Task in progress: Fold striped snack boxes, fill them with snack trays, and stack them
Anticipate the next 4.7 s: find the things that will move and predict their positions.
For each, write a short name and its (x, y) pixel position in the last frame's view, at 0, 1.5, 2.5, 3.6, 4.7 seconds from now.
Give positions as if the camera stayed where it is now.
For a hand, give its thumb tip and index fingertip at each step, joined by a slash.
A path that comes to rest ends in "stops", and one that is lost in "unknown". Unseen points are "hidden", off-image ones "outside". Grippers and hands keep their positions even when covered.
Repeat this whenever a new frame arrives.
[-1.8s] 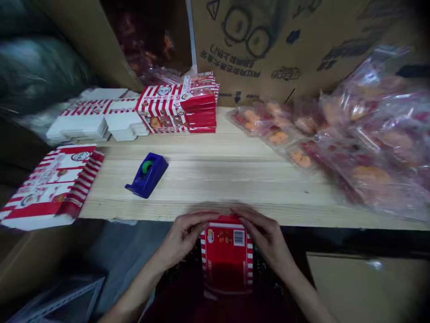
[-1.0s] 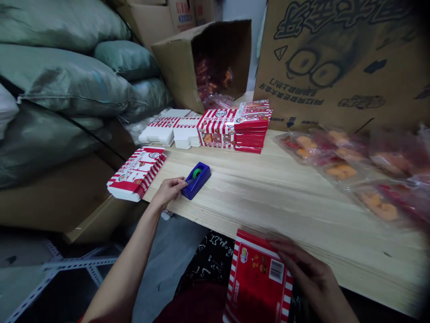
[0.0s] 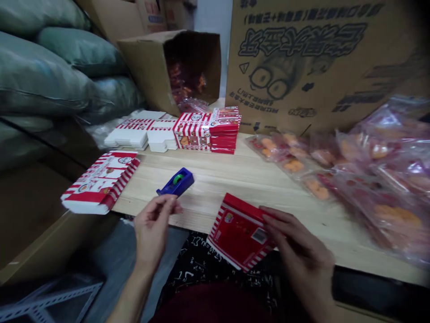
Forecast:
red striped snack box: (242, 233) (227, 208) (232, 193) (240, 216) (238, 218)
clear wrapped snack tray: (383, 214) (383, 214) (321, 187) (174, 175) hidden
left hand: (173, 201)/(173, 199) (242, 190)/(242, 181) (253, 196)/(234, 167) (174, 184)/(171, 180) unknown
right hand: (275, 231)/(267, 223) (282, 218)/(279, 199) (389, 200)/(384, 206) (248, 237)/(234, 197) (242, 238)/(231, 200)

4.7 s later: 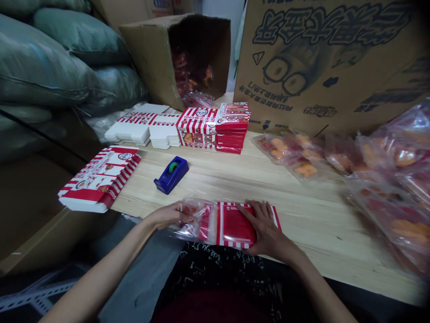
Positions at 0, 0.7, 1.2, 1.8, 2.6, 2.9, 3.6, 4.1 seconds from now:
red striped snack box: (242, 224) (244, 228) (242, 248) (241, 267) (242, 281) (243, 284) (242, 282) (246, 286)
clear wrapped snack tray: hidden (213, 199) (244, 208) (244, 226) (246, 249) (248, 251) (250, 252) (251, 253)
right hand: (245, 247)/(236, 205) (234, 245)/(250, 205) (258, 254)/(283, 220) (261, 256)/(266, 230) (260, 264)/(260, 272) (260, 264)/(260, 271) (237, 259)/(230, 248) (293, 259)/(287, 242)

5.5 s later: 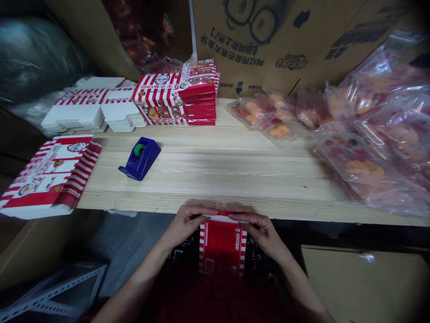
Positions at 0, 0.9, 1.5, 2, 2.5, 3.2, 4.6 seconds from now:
left hand: (211, 217)/(217, 213) (215, 216)/(223, 211) (209, 222)/(220, 215) (207, 223)/(217, 217) (200, 223)/(211, 218) (202, 225)/(216, 219) (119, 172)/(122, 178)
right hand: (240, 223)/(230, 215) (234, 217)/(228, 212) (233, 223)/(223, 211) (229, 224)/(219, 215) (229, 226)/(216, 218) (237, 234)/(223, 220) unknown

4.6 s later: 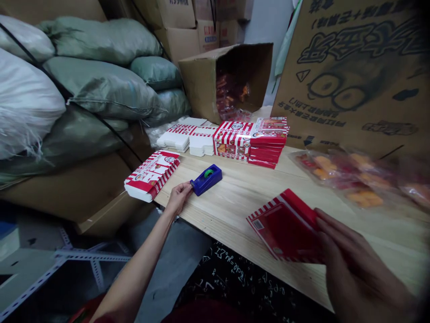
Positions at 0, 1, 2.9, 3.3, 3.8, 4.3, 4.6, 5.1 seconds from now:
red striped snack box: hidden (274, 221) (270, 121) stops
red striped snack box: (151, 172) (151, 172) (198, 173) (274, 263) (288, 276) (286, 281) (284, 284) (278, 287)
left hand: (194, 186)/(191, 190) (279, 212)/(260, 188) (187, 197)/(196, 196) (255, 230)/(258, 216) (259, 250)/(258, 231) (274, 283)/(278, 269) (264, 279)/(266, 265) (259, 263)/(257, 246)

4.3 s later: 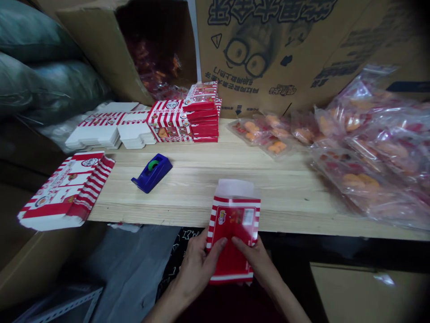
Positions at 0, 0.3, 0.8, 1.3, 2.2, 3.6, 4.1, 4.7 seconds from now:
red striped snack box: (232, 233) (234, 235) (231, 238) (229, 240) (222, 247) (223, 244) (225, 235) (222, 243)
left hand: (224, 240)/(227, 227) (217, 242)/(219, 228) (213, 230)/(211, 216) (207, 205)/(209, 203) (206, 212)/(208, 216) (211, 218)/(218, 214) (215, 211)/(222, 207) (215, 215)/(223, 211)
right hand: (234, 238)/(232, 229) (254, 252)/(241, 224) (240, 230)/(236, 214) (237, 231)/(235, 216) (241, 219)/(234, 211) (244, 223)/(237, 218) (236, 214)/(226, 206) (237, 219)/(226, 211)

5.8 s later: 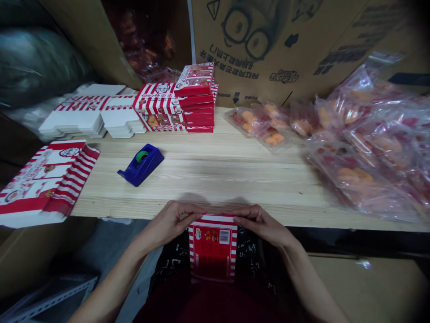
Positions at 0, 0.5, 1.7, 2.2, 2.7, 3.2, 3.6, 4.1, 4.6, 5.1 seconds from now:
red striped snack box: (213, 248) (214, 247) (213, 251) (217, 241) (216, 245) (234, 179) (219, 189) (218, 203) (200, 198) (210, 189)
left hand: (202, 216)/(211, 209) (218, 215)/(230, 211) (196, 218)/(205, 208) (129, 171)/(125, 176) (116, 175)/(120, 177) (119, 181)/(124, 181) (223, 187)/(194, 156) (208, 180)/(217, 172) (209, 175)/(213, 170) (195, 178)/(199, 164)
right hand: (233, 221)/(222, 213) (233, 222)/(225, 209) (225, 221)/(217, 215) (231, 226)/(223, 219) (235, 226)/(226, 219) (266, 193)/(270, 175) (239, 207)/(228, 200) (260, 188)/(250, 166) (244, 183)/(238, 180) (239, 121)/(241, 112)

